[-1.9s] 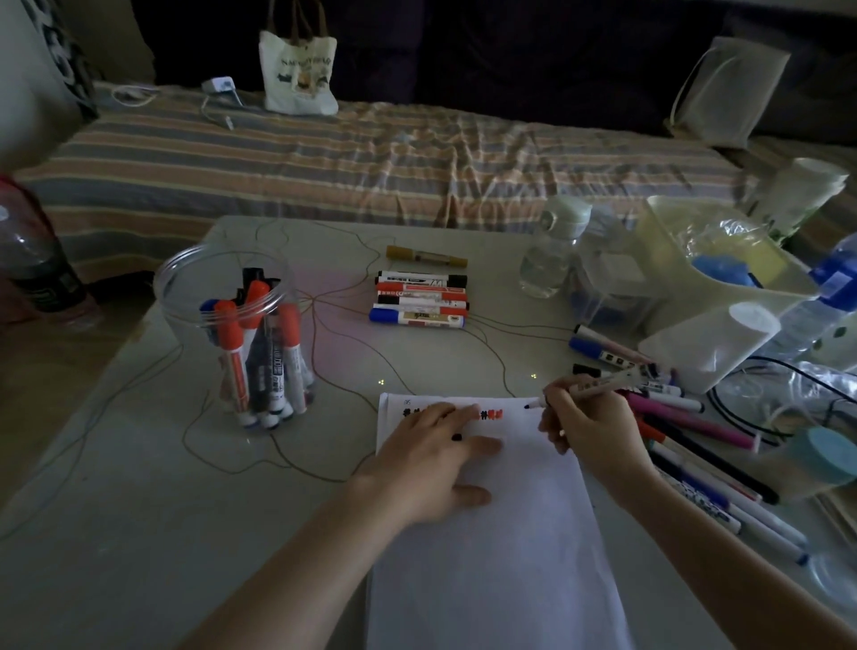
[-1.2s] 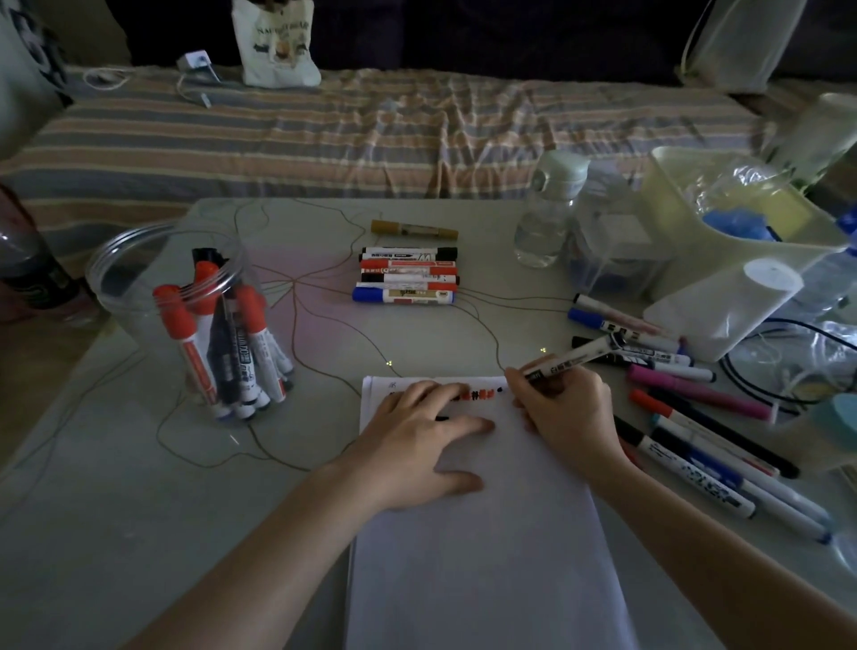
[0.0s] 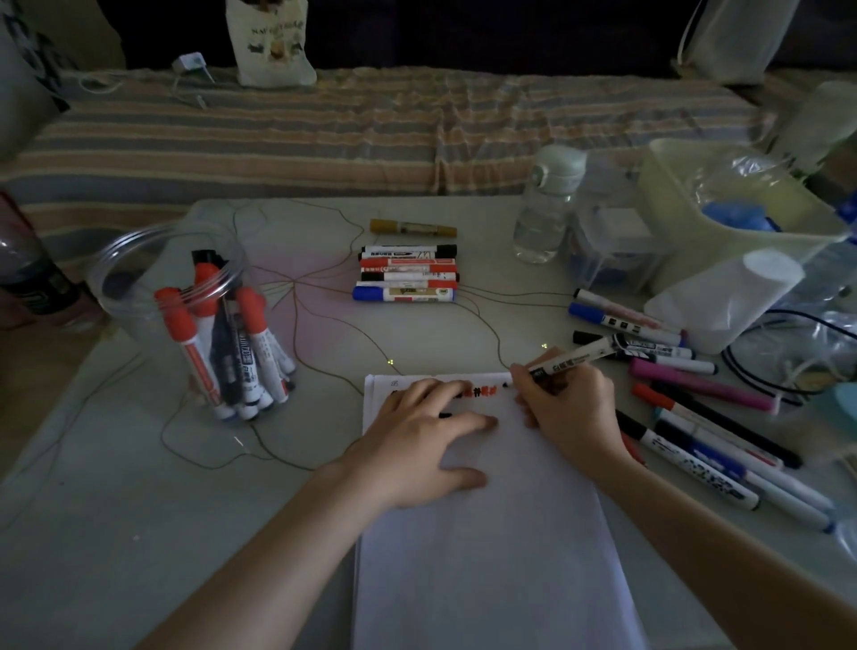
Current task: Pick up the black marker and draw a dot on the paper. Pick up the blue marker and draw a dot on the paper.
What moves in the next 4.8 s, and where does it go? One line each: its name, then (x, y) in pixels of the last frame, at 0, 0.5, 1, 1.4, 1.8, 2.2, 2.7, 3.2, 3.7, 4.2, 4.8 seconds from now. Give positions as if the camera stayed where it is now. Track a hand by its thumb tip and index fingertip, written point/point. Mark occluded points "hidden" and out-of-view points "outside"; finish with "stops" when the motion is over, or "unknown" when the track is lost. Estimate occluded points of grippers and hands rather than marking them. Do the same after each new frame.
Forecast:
white marker with black print: (569, 359) (580, 354) (623, 396) (623, 394) (607, 419) (613, 425) (603, 423) (661, 465) (649, 443) hidden hidden
black marker cap: (445, 415) (435, 412) (479, 397) (505, 403) (505, 410) (505, 409) (534, 391) (616, 432) (619, 422) hidden hidden
blue marker: (407, 293) (407, 293) (407, 293) (407, 293) (407, 293) (407, 293) (407, 293) (407, 293) (407, 293) (398, 294) (467, 332)
blue marker cap: (368, 293) (368, 293) (368, 293) (368, 293) (368, 293) (368, 293) (368, 293) (368, 293) (368, 293) (364, 294) (420, 308)
left hand: (490, 472)/(501, 408) (440, 413)/(433, 393) (464, 396)/(475, 393) (485, 398)/(498, 395) (485, 392)/(501, 400) (487, 394)/(505, 391) (500, 414)/(499, 371) (488, 447)/(492, 415) (480, 452)/(472, 385) (446, 442)/(428, 383) (437, 376)/(418, 342)
right hand: (517, 368)/(522, 395) (522, 353)/(525, 365) (565, 374)/(554, 394) (563, 370)/(552, 396) (546, 391)/(535, 405) (557, 391)/(532, 407) (582, 423)/(577, 424) (633, 453)/(642, 445) (619, 453)/(618, 420) (419, 300)/(408, 271) (479, 340)/(475, 354)

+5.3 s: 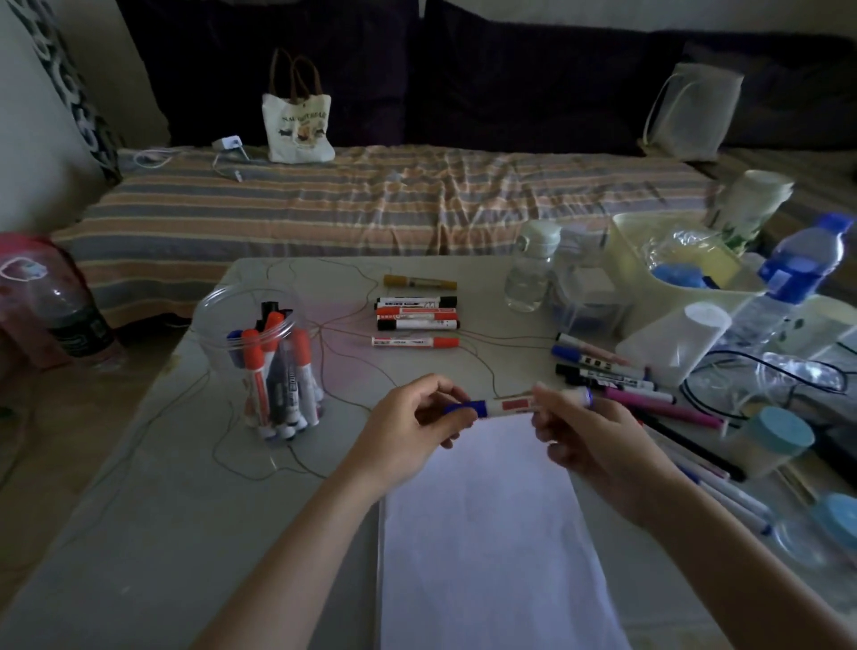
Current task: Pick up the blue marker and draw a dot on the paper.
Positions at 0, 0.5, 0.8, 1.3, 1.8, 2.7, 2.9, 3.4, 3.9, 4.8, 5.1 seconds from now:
blue marker: (520, 403) (553, 404) (509, 443) (499, 430) (526, 420) (541, 384) (541, 387) (539, 387) (539, 388) (568, 375) (603, 394)
blue marker cap: (465, 410) (488, 408) (471, 397) (478, 408) (445, 424) hidden hidden hidden hidden hidden (458, 453)
left hand: (469, 410)/(471, 401) (482, 389)/(485, 421) (461, 375)/(472, 378) (455, 383)/(468, 383) (464, 429)/(456, 413) (487, 462)/(498, 426) (487, 461)/(498, 427) (489, 463)/(496, 429) (486, 464)/(496, 428) (462, 441)/(462, 427) (462, 457)/(465, 445)
right hand: (530, 393)/(523, 411) (531, 391)/(515, 406) (509, 440)/(489, 435) (484, 432)/(496, 466) (531, 423)/(500, 402) (506, 393)/(511, 413) (507, 396)/(512, 419) (508, 395)/(514, 419) (506, 396)/(512, 416) (528, 375)/(529, 388) (580, 368)/(553, 390)

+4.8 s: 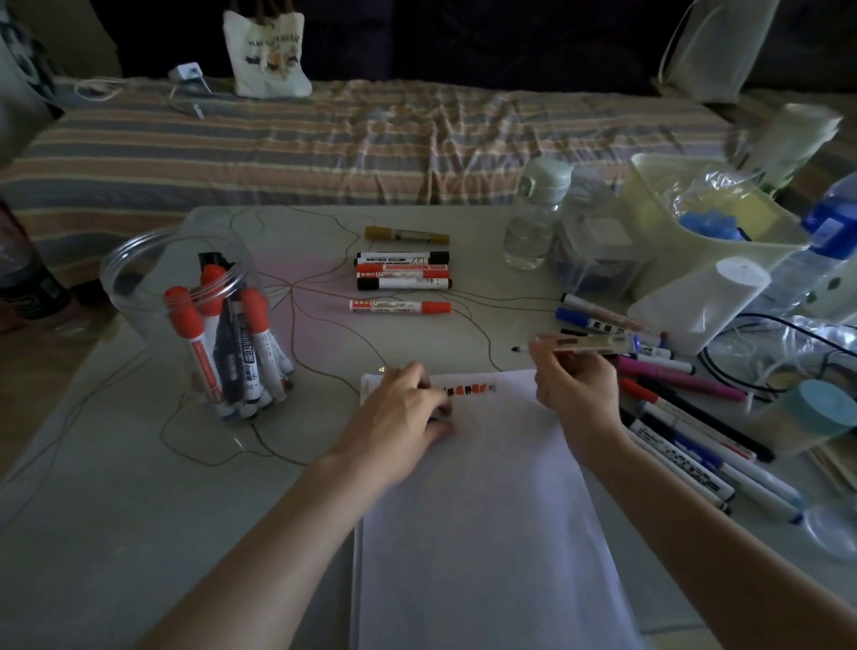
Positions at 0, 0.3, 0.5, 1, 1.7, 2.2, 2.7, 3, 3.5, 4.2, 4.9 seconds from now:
blue marker: (583, 344) (623, 365) (640, 394) (560, 365) (554, 368) (557, 373) (571, 363) (633, 352) (615, 407) (593, 397) (581, 409)
blue marker cap: hidden (448, 432) (458, 437) (463, 417) (463, 417) (463, 417) (465, 424) (454, 416) (481, 408) (508, 397) (505, 402)
left hand: (453, 419)/(453, 401) (453, 437)/(457, 423) (450, 441)/(463, 431) (505, 450)/(502, 407) (504, 459)/(503, 407) (500, 458)/(508, 405) (480, 423)/(481, 383) (452, 412)/(461, 404) (471, 406)/(476, 395) (495, 390)/(497, 384) (504, 404)/(500, 390)
right hand: (532, 342)/(533, 358) (597, 335)/(563, 361) (586, 372)/(572, 403) (514, 366)/(518, 370) (513, 359)/(523, 386) (517, 363)/(527, 386) (518, 352)/(524, 377) (573, 341)/(579, 375) (589, 390)/(560, 401) (573, 378)/(542, 397) (555, 386)/(542, 409)

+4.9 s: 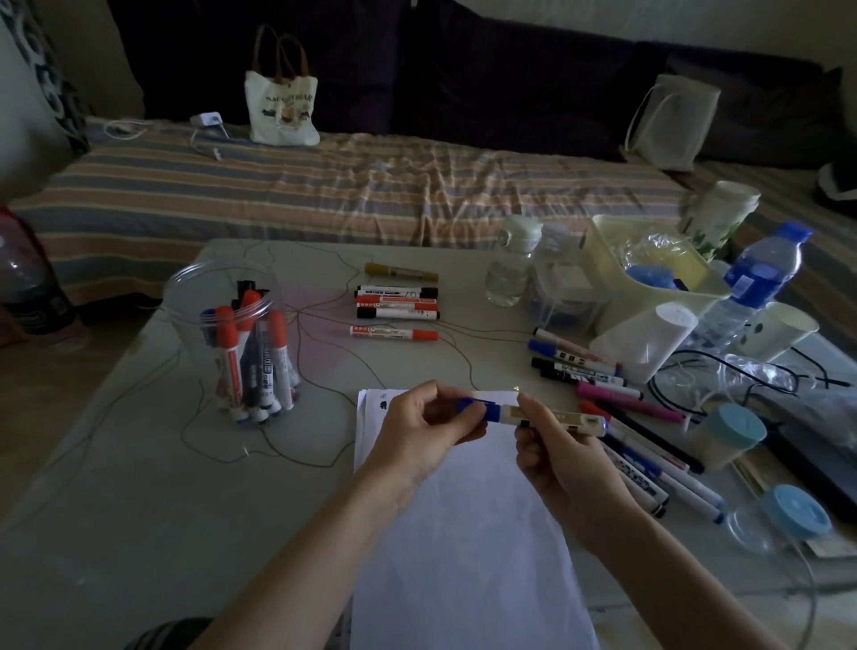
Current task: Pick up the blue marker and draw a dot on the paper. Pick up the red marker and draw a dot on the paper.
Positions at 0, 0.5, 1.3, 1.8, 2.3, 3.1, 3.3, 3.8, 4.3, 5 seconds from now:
blue marker: (540, 418) (498, 415) (638, 437) (631, 438) stops
blue marker cap: (479, 410) (453, 393) (600, 403) (593, 407) stops
red marker: (394, 332) (394, 332) (394, 332) (394, 332) (399, 334) (482, 417) (478, 412) (516, 424) (573, 388) (529, 377)
red marker cap: (424, 335) (424, 335) (424, 335) (424, 335) (434, 355) (456, 397) (452, 388) (430, 396) hidden hidden
left hand: (478, 411)/(476, 400) (449, 396)/(452, 379) (461, 424)/(466, 409) (399, 420)/(400, 397) (406, 409)/(399, 390) (443, 381)/(454, 381) (439, 376)/(447, 373) (443, 393)/(438, 394) (462, 435)/(464, 404) (477, 465)/(476, 416)
right hand: (519, 398)/(508, 416) (512, 423)/(505, 414) (572, 459)/(563, 446) (435, 350)/(416, 319) (399, 338)/(406, 337) (479, 411)/(465, 422) (477, 409)/(472, 430) (507, 423)/(489, 386) (528, 386)/(525, 379) (491, 381)/(492, 396)

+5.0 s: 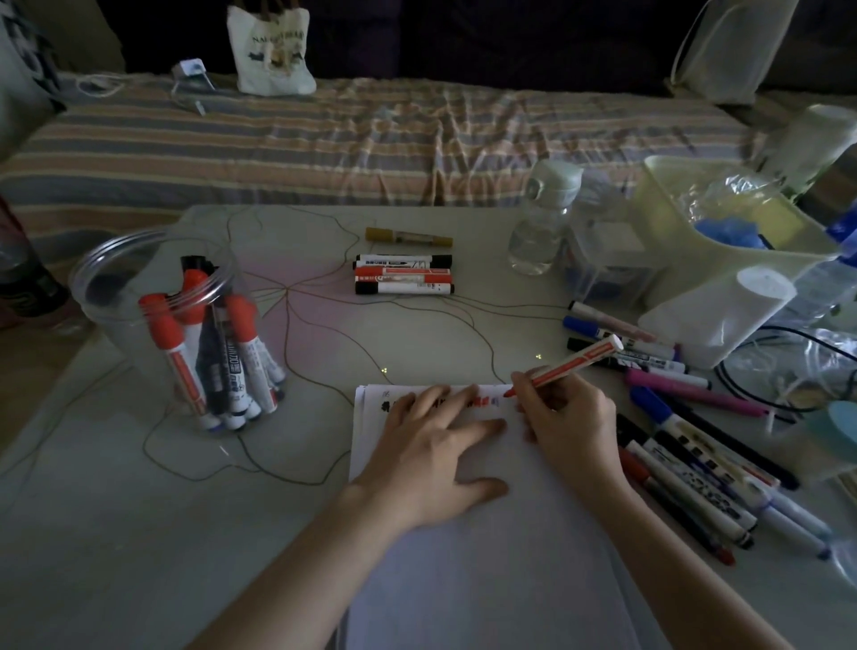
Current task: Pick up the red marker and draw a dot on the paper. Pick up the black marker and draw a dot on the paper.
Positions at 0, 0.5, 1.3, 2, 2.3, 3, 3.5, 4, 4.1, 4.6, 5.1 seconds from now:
red marker: (568, 366) (564, 369) (564, 371) (623, 350) (623, 394) (536, 401) (472, 398) (390, 266) (274, 148) (161, 346) (161, 346)
red marker cap: hidden (467, 464) (467, 464) (446, 418) (442, 414) (453, 401) (420, 359) (381, 183) (294, 57) (136, 309) (136, 309)
left hand: (504, 484)/(501, 415) (507, 486)/(502, 415) (509, 483)/(503, 412) (460, 422)/(465, 414) (436, 395)/(438, 381) (447, 389)/(443, 390) (410, 353)/(401, 331) (338, 395)/(345, 394) (345, 409)/(352, 406) (356, 382)/(360, 381) (364, 374)/(367, 366)
right hand: (520, 373)/(521, 391) (521, 376)/(525, 401) (522, 376)/(526, 403) (588, 329)/(554, 355) (580, 385)/(570, 399) (515, 403)/(505, 417) (495, 424)/(474, 411) (347, 237)/(359, 222) (219, 112)/(240, 96) (316, 194)/(323, 188) (412, 301)/(405, 273)

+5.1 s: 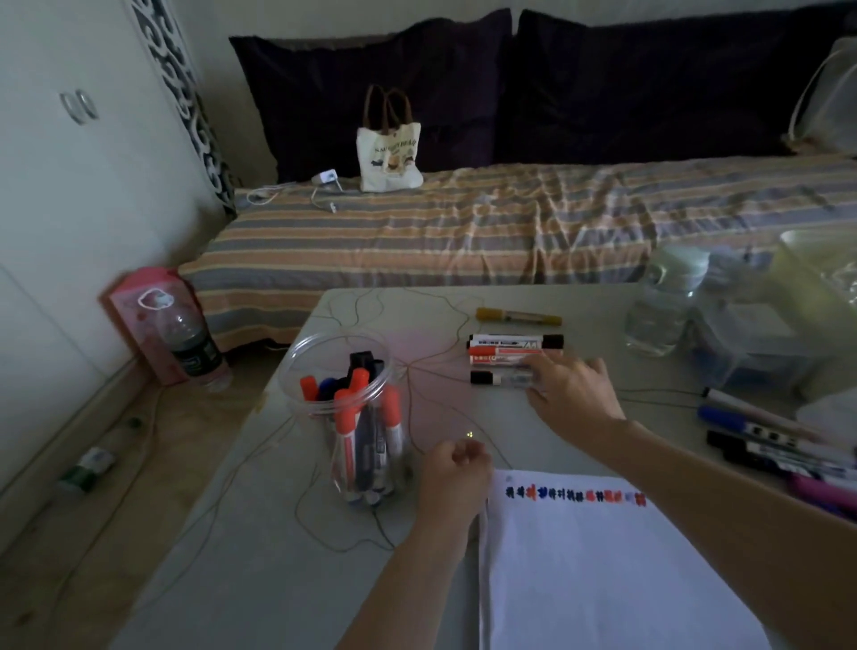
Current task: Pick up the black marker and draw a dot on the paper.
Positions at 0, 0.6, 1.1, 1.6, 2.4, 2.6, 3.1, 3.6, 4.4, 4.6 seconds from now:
white marker with black tip: (516, 378) (600, 475) (684, 548) (836, 436) (723, 484) (721, 479) (721, 480) (720, 482) (728, 476) (802, 503)
black marker cap: (482, 378) (552, 438) (509, 432) hidden hidden hidden hidden hidden (597, 538) (604, 525)
left hand: (484, 457)/(487, 449) (524, 425)/(545, 417) (505, 424)/(508, 424) (648, 563)/(643, 511) (675, 620)/(660, 522) (675, 620)/(659, 520) (670, 620)/(659, 522) (668, 622)/(658, 523) (601, 545)/(600, 528) (612, 532)/(612, 519)
right hand: (528, 384)/(520, 356) (620, 495)/(603, 516) (697, 574)/(681, 547) (783, 483)/(765, 456) (659, 474)/(673, 499) (658, 475)/(666, 500) (665, 480)/(669, 495) (662, 482)/(667, 502) (671, 474)/(677, 481) (743, 484)/(730, 499)

